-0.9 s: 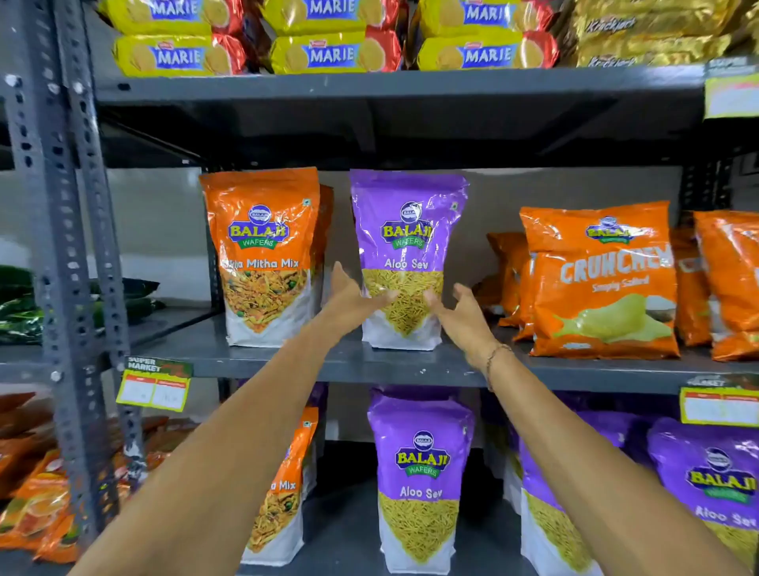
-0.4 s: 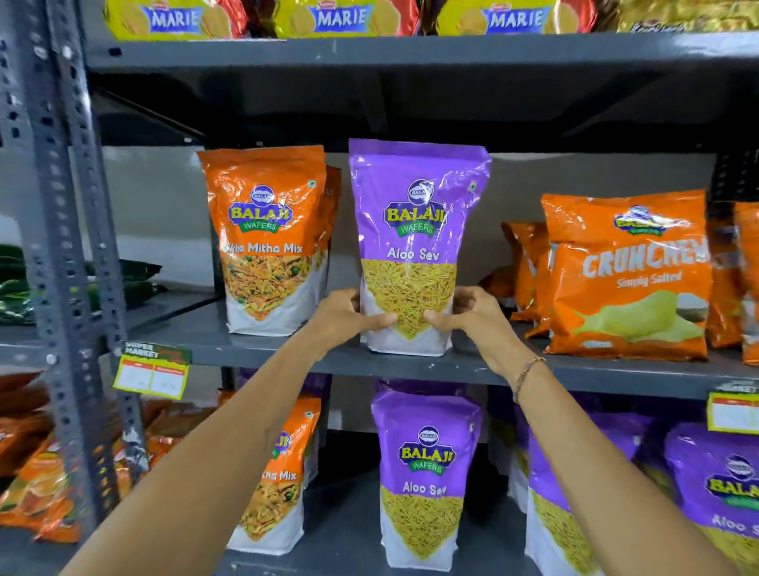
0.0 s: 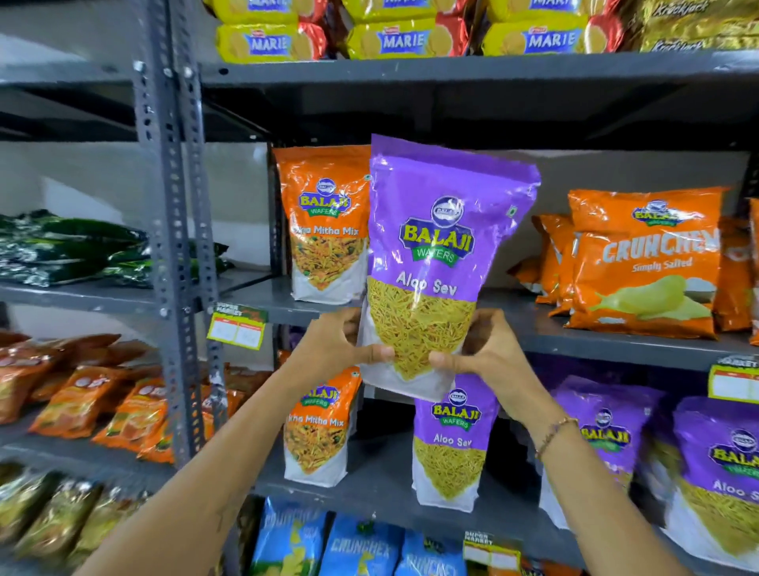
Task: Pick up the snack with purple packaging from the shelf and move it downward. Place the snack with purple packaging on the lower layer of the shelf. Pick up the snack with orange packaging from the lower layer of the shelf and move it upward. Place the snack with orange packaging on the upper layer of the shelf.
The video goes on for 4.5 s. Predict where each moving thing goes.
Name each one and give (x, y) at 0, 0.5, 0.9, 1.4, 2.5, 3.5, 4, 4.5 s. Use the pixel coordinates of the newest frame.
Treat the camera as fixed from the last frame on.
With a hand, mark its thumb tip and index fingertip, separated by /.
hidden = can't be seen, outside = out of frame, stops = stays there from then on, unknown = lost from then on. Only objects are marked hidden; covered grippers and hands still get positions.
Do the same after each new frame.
purple Balaji Aloo Sev bag: (432, 268) (362, 421) (383, 439) (387, 420) stops
orange Balaji Tikha Mitha Mix bag: (318, 428) (318, 428) (318, 428) (318, 428) (305, 426) (407, 212) (448, 237) (450, 238)
left hand: (395, 354)/(387, 327) (337, 497)/(333, 451) (356, 504)/(358, 464) (351, 477)/(357, 463) (281, 485)/(273, 460) (391, 280)/(369, 275) (432, 292)/(413, 288) (433, 290)/(411, 284)
right hand: (428, 367)/(459, 324) (351, 505)/(394, 463) (368, 507)/(405, 496) (364, 479)/(399, 478) (308, 492)/(324, 467) (424, 280)/(431, 264) (462, 294)/(470, 288) (461, 292)/(471, 285)

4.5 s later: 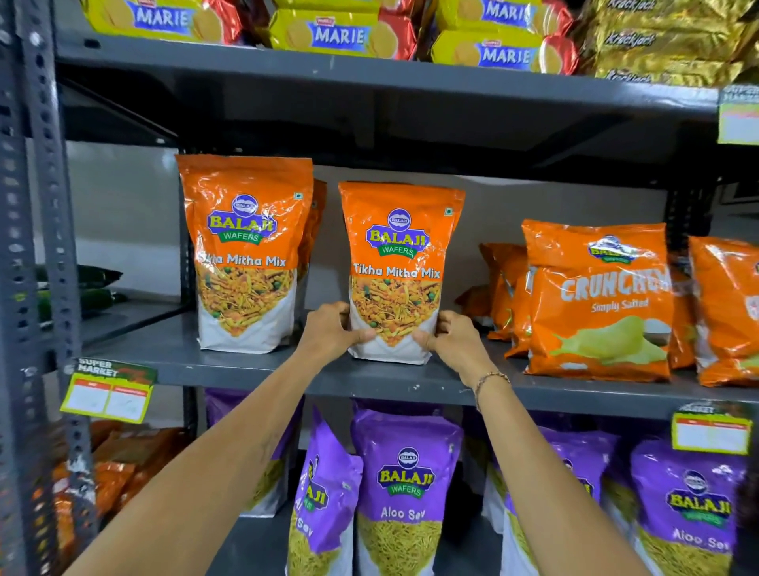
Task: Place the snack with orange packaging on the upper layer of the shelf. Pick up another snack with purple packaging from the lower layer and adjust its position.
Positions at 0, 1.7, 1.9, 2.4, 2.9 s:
purple Balaji Aloo Sev bag: (324, 501) (324, 492) (306, 499) (234, 470) (237, 473)
orange Balaji Tikha Mitha Mix bag: (397, 271) (395, 335) stops
left hand: (378, 333)/(352, 325) (283, 563)/(301, 512) outside/(287, 521) (212, 547)/(195, 515) (217, 549)/(198, 518)
right hand: (411, 335)/(421, 325) outside/(345, 548) outside/(329, 542) (241, 554)/(260, 513) (245, 556)/(269, 514)

